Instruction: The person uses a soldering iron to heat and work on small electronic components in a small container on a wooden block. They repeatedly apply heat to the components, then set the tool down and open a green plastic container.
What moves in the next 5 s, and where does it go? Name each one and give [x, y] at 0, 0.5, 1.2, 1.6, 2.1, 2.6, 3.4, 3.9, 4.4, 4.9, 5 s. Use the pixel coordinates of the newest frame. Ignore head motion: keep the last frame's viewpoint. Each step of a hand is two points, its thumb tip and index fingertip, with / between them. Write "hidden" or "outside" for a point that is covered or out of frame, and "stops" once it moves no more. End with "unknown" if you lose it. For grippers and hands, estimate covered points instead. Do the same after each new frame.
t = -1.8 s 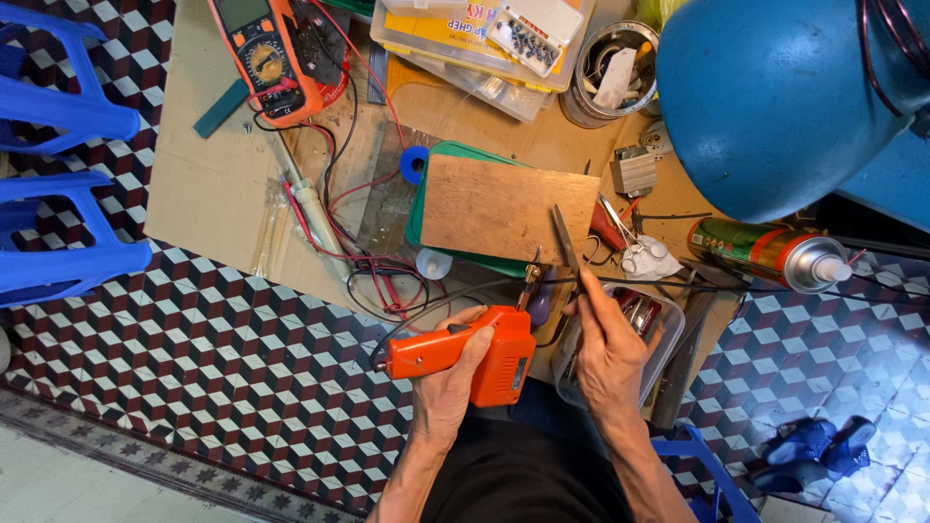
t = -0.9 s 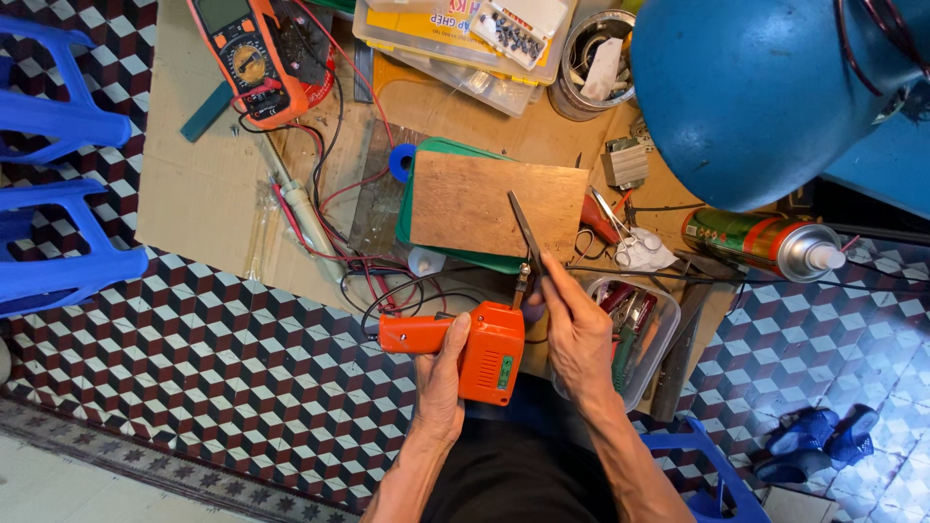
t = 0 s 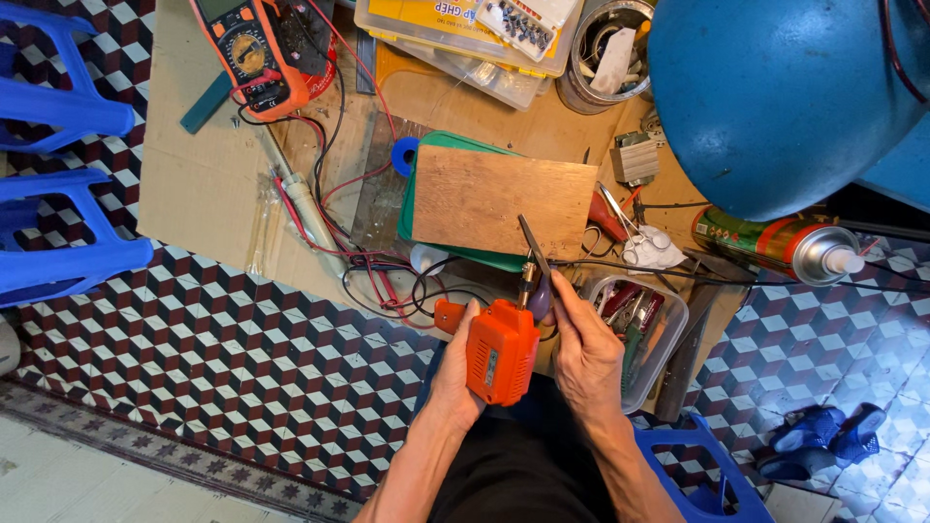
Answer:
orange soldering gun: [500, 346] [499, 344] [502, 344] [487, 395] [506, 299] [504, 248] [508, 271] [477, 311] [497, 332] [491, 335] [479, 341]
thin metal file: [542, 264] [550, 275] [539, 258] [605, 271] [582, 212] [577, 200] [562, 194] [614, 246] [570, 248] [571, 233] [594, 240]
left hand: [468, 304]/[509, 312] [480, 299]/[513, 311] [491, 299]/[518, 305] [470, 341]/[504, 356] [464, 265]/[491, 254] [454, 206]/[474, 215] [506, 285]/[492, 228] [507, 322]/[493, 279] [511, 352]/[491, 274] [508, 355]/[475, 290] [509, 353]/[471, 298]
right hand: [557, 310]/[556, 271] [566, 325]/[562, 284] [556, 308]/[552, 264] [616, 318]/[601, 287] [587, 263]/[568, 229] [589, 225]/[577, 192] [579, 234]/[547, 220] [617, 282]/[611, 254] [587, 301]/[586, 260] [583, 273]/[586, 237] [602, 291]/[606, 256]

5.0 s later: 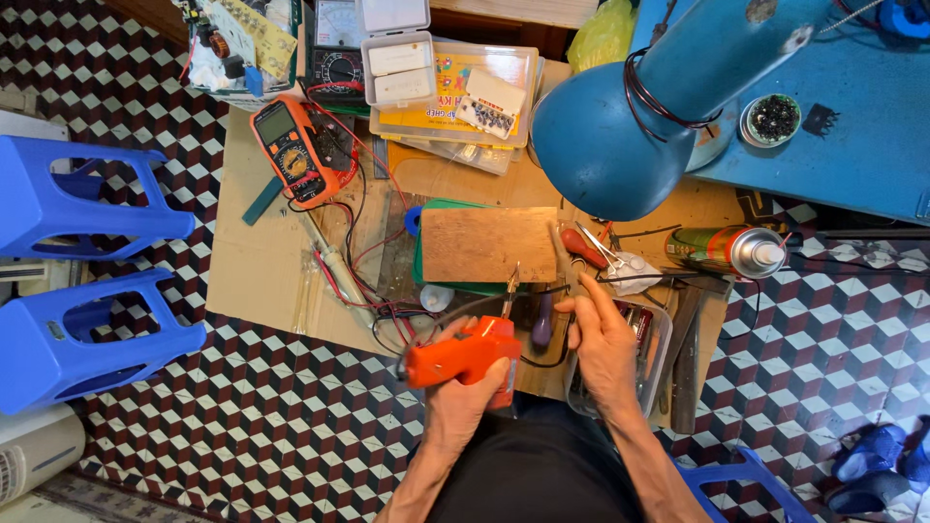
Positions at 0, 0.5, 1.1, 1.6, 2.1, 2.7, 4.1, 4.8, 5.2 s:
orange soldering gun: [480, 354] [493, 403] [502, 414] [512, 364] [511, 377] stops
thin metal file: [567, 264] [571, 324] [565, 363] [546, 336] [549, 278] [533, 294] [544, 274] [529, 286] [532, 288]
left hand: [504, 362]/[470, 321] [462, 373]/[527, 373] [471, 404]/[544, 443] [517, 355]/[499, 335] [495, 345]/[509, 355] [500, 352]/[500, 341] [494, 345]/[503, 343] [490, 340]/[504, 346] [486, 338]/[509, 350]
right hand: [579, 305]/[581, 277] [556, 342]/[557, 343] [552, 413]/[568, 394] [522, 374]/[552, 363] [560, 304]/[559, 275] [557, 333]/[542, 300] [567, 314]/[556, 281] [549, 321]/[538, 289] [553, 330]/[541, 297]

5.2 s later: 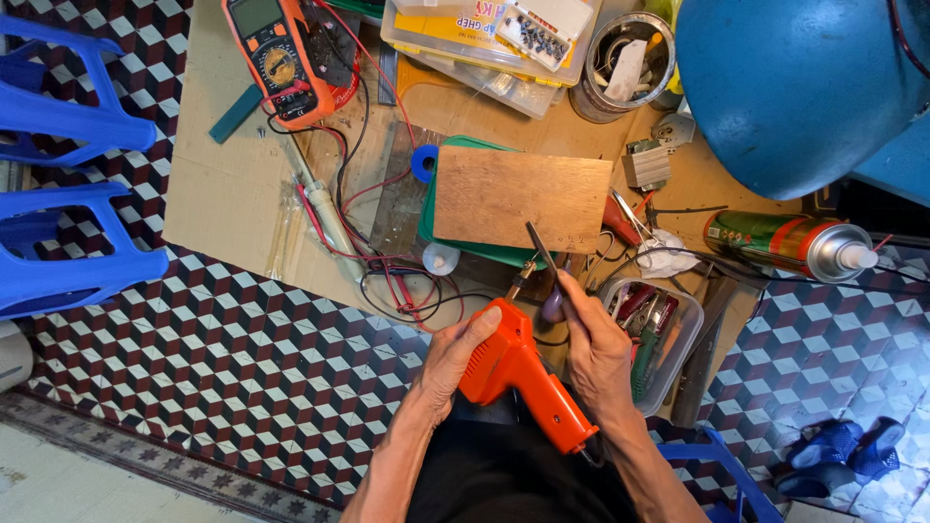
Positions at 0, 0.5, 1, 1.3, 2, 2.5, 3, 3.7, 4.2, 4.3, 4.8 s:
orange soldering gun: [506, 356] [498, 362] [485, 357] [492, 362] [503, 358] [505, 356] [506, 355] [513, 351] [514, 351] [515, 352] [509, 341]
thin metal file: [551, 263] [572, 275] [573, 247] [552, 257] [555, 243] [562, 244] [561, 255] [551, 252] [540, 230] [568, 227] [603, 194]
left hand: [490, 313]/[510, 328] [474, 300]/[517, 323] [459, 298]/[527, 329] [468, 299]/[526, 331] [476, 302]/[511, 320] [479, 307]/[512, 323] [484, 313]/[509, 324] [496, 319]/[505, 314] [498, 319]/[504, 318] [498, 319]/[505, 319] [491, 307]/[492, 296]
right hand: [567, 313]/[561, 274] [587, 323]/[582, 286] [591, 298]/[586, 260] [572, 302]/[562, 265] [578, 291]/[569, 254] [578, 288]/[575, 250] [580, 302]/[572, 263] [573, 301]/[564, 265] [562, 277]/[552, 242] [585, 264]/[586, 229] [606, 230]/[605, 206]

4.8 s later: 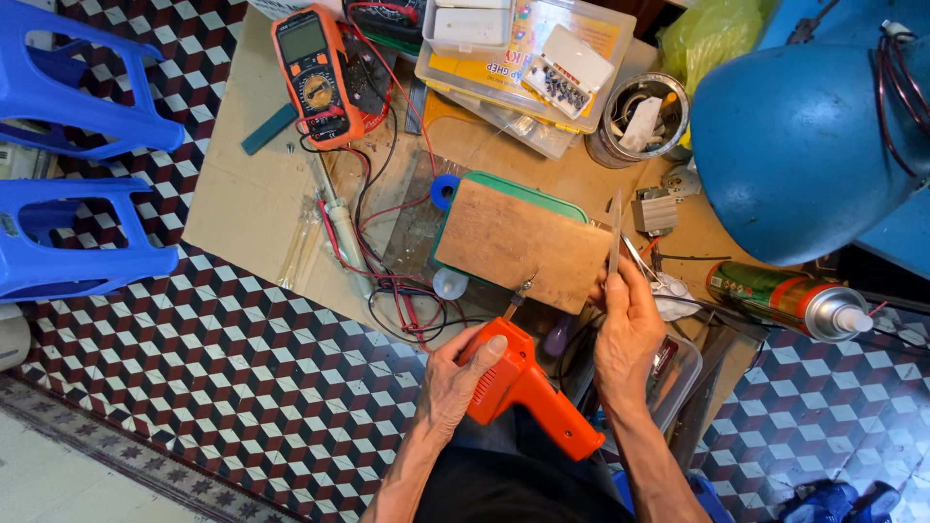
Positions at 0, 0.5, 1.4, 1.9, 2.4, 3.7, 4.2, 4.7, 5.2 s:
orange soldering gun: [511, 376] [526, 396] [523, 413] [513, 414] [512, 412] [514, 408] [511, 400] [507, 388] [504, 381]
thin metal file: [615, 244] [600, 313] [594, 319] [566, 334] [565, 324] [575, 327] [562, 334] [576, 331] [557, 323]
left hand: [499, 342]/[499, 330] [526, 367]/[514, 347] [510, 376]/[511, 369] [503, 382]/[501, 368] [499, 378]/[503, 369] [518, 388]/[490, 359] [527, 393]/[490, 356] [539, 398]/[479, 352] [535, 394]/[476, 341]
right hand: [615, 279]/[615, 255] [618, 356]/[612, 325] [600, 361]/[602, 325] [580, 379]/[576, 342] [576, 368]/[571, 329] [590, 372]/[586, 333] [573, 373]/[569, 338] [587, 371]/[586, 339] [570, 363]/[565, 328]

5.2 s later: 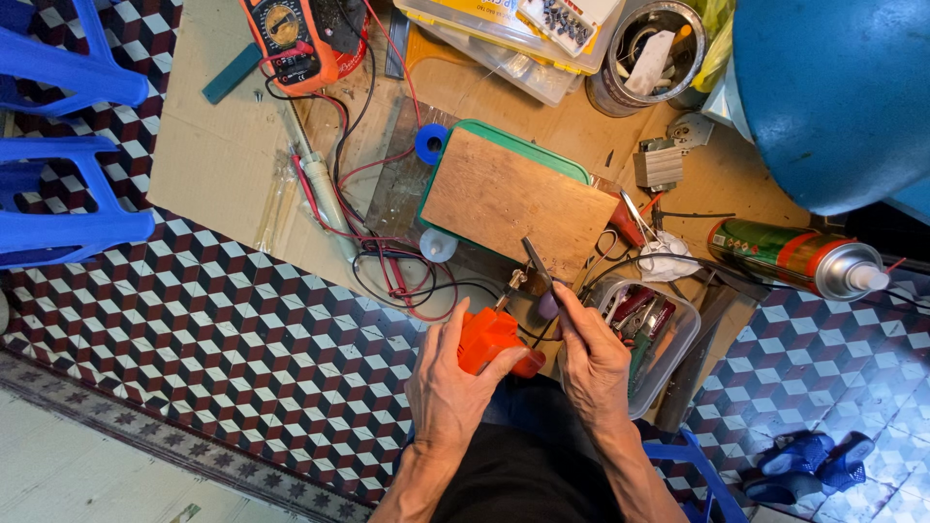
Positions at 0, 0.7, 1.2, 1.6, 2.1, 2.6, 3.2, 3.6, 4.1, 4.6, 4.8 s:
thin metal file: [548, 279] [539, 262] [539, 260] [575, 277] [568, 276] [534, 258] [544, 274] [552, 267] [531, 252] [537, 250] [549, 281]
right hand: [561, 321]/[557, 284] [555, 311]/[550, 273] [558, 303]/[558, 268] [581, 321]/[583, 285] [582, 324]/[580, 288] [551, 308]/[545, 267] [561, 322]/[554, 284] [563, 316]/[561, 275] [549, 299]/[542, 260] [553, 297]/[547, 257] [560, 324]/[555, 285]

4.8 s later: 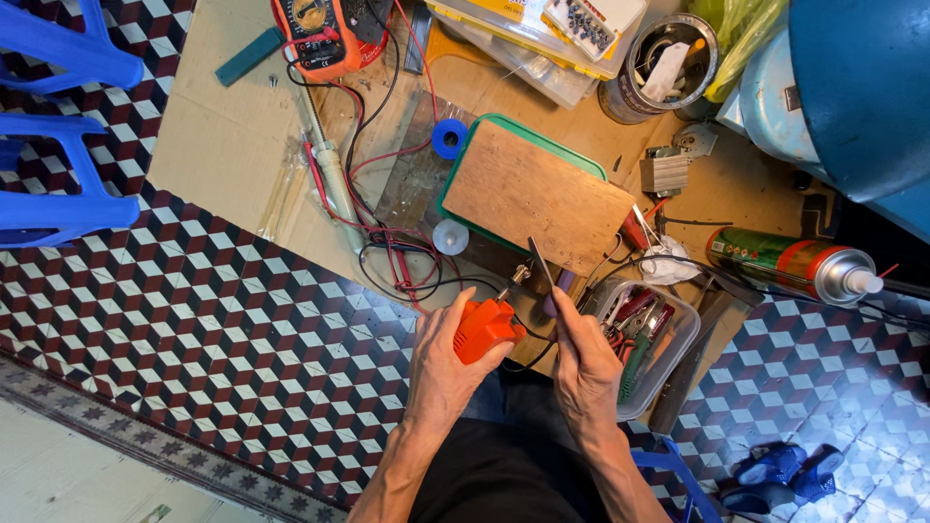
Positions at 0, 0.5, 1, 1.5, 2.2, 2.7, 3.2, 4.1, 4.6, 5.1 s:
orange soldering gun: [485, 328] [496, 344] [548, 386] [525, 401] [482, 340] [491, 340] [488, 340] [500, 370] [544, 398] [728, 510]
thin metal file: [551, 282] [613, 292] [636, 332] [605, 279] [617, 278] [593, 271] [590, 281] outside outside outside
left hand: [507, 346]/[469, 289] [522, 365]/[474, 309] [570, 402]/[522, 342] [546, 441]/[517, 363] [513, 380]/[458, 298] [521, 379]/[467, 300] [521, 383]/[466, 295] [505, 410]/[502, 339] [549, 411]/[551, 376] outside/[735, 513]
right hand: [558, 324]/[556, 286] [603, 338]/[606, 305] [610, 335]/[611, 306] [572, 327]/[566, 301] [596, 313]/[601, 281] [578, 317]/[576, 282] [576, 323]/[576, 286] [870, 341]/[876, 303] outside [657, 486]/[718, 454]

